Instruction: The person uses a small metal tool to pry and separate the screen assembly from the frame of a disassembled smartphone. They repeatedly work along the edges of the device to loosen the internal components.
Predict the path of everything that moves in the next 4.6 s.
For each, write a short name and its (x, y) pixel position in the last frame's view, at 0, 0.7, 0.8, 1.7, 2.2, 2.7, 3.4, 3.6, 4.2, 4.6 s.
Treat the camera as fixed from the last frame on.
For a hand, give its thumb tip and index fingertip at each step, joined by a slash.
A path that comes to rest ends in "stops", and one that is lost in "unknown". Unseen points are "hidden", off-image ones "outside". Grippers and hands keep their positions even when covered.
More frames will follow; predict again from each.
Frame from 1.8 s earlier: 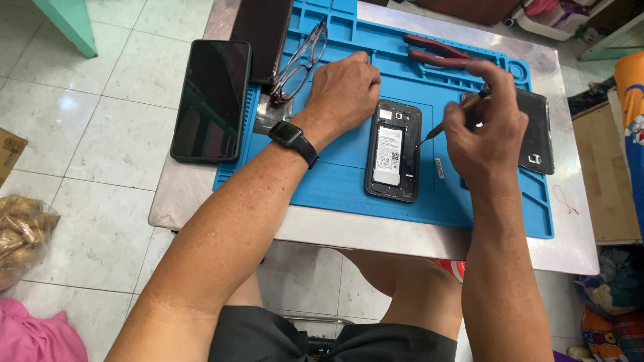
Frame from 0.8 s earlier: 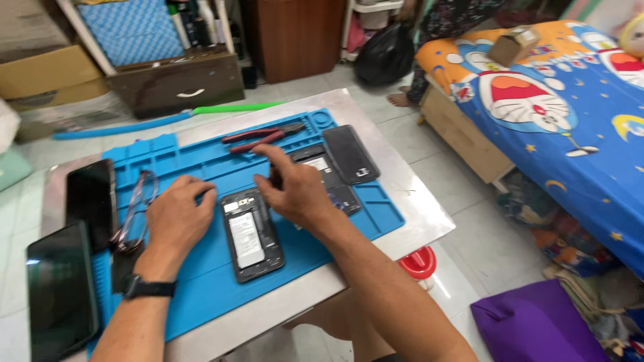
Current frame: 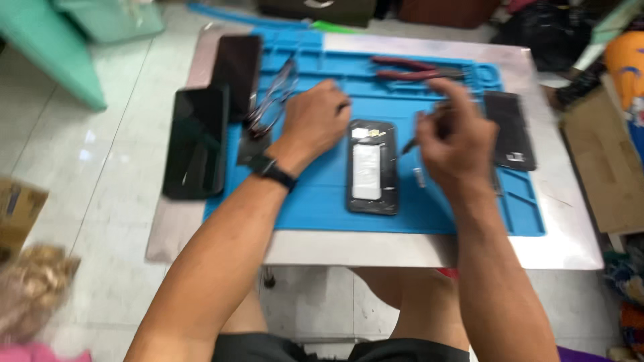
small dark metal screwdriver tool: (424, 135) (410, 138) (410, 140) (399, 144) (402, 140) (405, 138) (404, 142) (403, 144) (399, 141) (404, 138)
right hand: (420, 115)/(426, 82) (411, 120)/(414, 97) (409, 121)/(413, 98) (400, 134)/(396, 114) (398, 130)/(400, 89) (399, 126)/(401, 88) (397, 122)/(404, 99) (404, 135)/(398, 107) (402, 134)/(398, 90) (402, 125)/(403, 84)

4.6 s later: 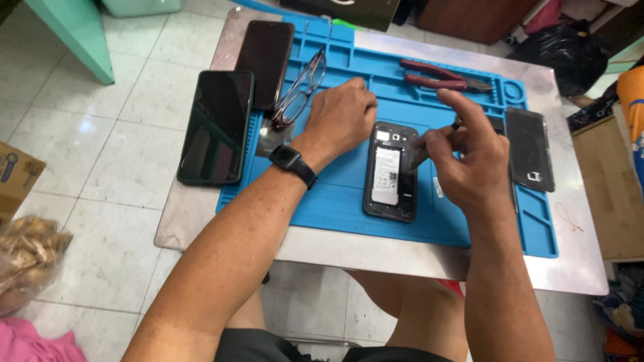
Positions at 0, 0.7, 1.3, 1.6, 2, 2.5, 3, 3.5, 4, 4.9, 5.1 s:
small dark metal screwdriver tool: (433, 148) (434, 146) (435, 149) (434, 148) (436, 146) (454, 134) (441, 134) (437, 132) (421, 126) stops
left hand: (365, 107)/(365, 120) (372, 111)/(369, 111) (370, 110)/(371, 114) (372, 111)/(371, 113) (368, 111)/(373, 110) (370, 109)/(373, 108) (370, 109)/(373, 109) stops
right hand: (432, 134)/(439, 93) (427, 139)/(439, 89) (430, 136)/(436, 96) (429, 139)/(440, 94) (428, 134)/(438, 96) (465, 114)/(477, 80) (452, 114)/(462, 87) (447, 115)/(455, 89) (431, 97)/(428, 88) (422, 103)/(433, 51) (417, 105)/(422, 56)

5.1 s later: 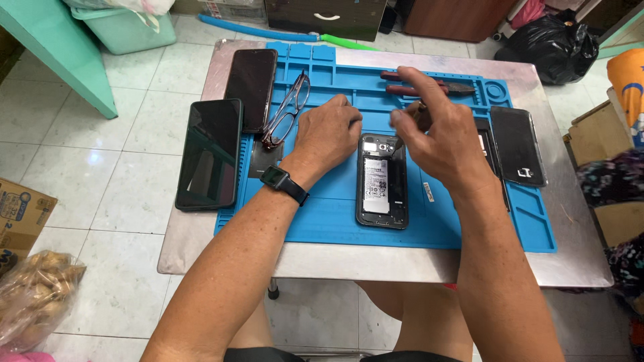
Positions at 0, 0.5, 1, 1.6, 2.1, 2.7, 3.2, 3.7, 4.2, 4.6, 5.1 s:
right hand: (398, 115)/(397, 70) (420, 117)/(404, 71) (406, 107)/(407, 80) (404, 110)/(406, 87) (418, 114)/(404, 86) (407, 115)/(407, 70) (414, 117)/(408, 70) (409, 116)/(402, 85) (410, 117)/(398, 82) (409, 124)/(395, 82) (407, 116)/(403, 77)

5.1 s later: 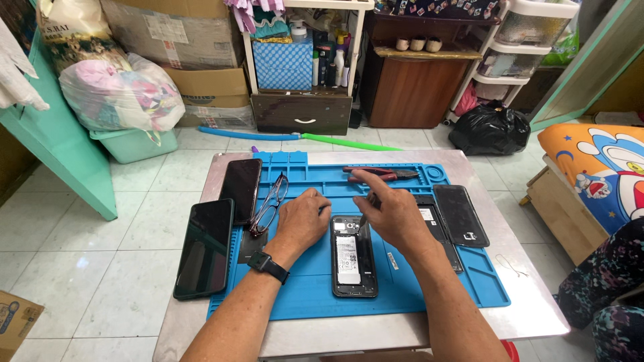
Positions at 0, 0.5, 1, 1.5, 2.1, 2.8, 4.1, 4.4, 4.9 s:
small dark metal screwdriver tool: (365, 216) (367, 216) (368, 213) (368, 213) (376, 202) (374, 203) (381, 203) stops
right hand: (362, 199)/(354, 172) (361, 198)/(356, 171) (362, 204)/(354, 171) (366, 196)/(357, 173) (374, 188)/(367, 172) (369, 193)/(359, 179) (382, 193)/(375, 169) (373, 192)/(365, 166) (377, 192)/(378, 162)

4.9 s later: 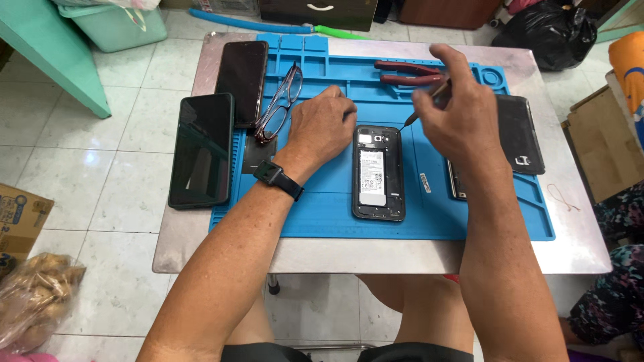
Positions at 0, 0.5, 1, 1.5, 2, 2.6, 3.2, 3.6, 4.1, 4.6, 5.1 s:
small dark metal screwdriver tool: (423, 107) (423, 109) (426, 107) (419, 110) (410, 107) (409, 121) (414, 113) (417, 111) stops
right hand: (421, 95)/(429, 51) (426, 98)/(418, 57) (424, 81)/(435, 69) (415, 93)/(420, 60) (408, 88)/(401, 50) (412, 101)/(406, 66) (416, 99)/(412, 63) (406, 100)/(420, 52) (414, 98)/(416, 56) (419, 93)/(427, 44) (421, 95)/(425, 49)

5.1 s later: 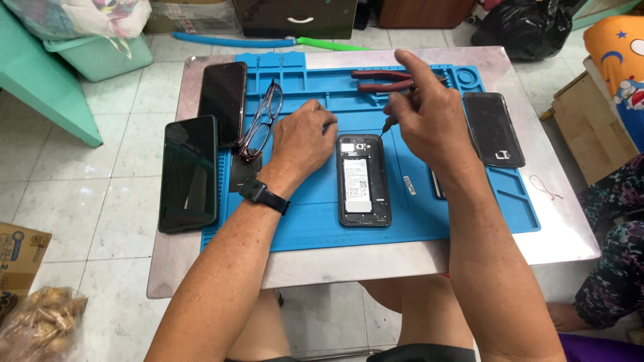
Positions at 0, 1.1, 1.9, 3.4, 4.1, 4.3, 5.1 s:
right hand: (396, 97)/(396, 53) (396, 97)/(394, 74) (393, 106)/(389, 62) (390, 98)/(387, 59) (399, 92)/(389, 71) (396, 97)/(386, 71) (401, 99)/(419, 72)

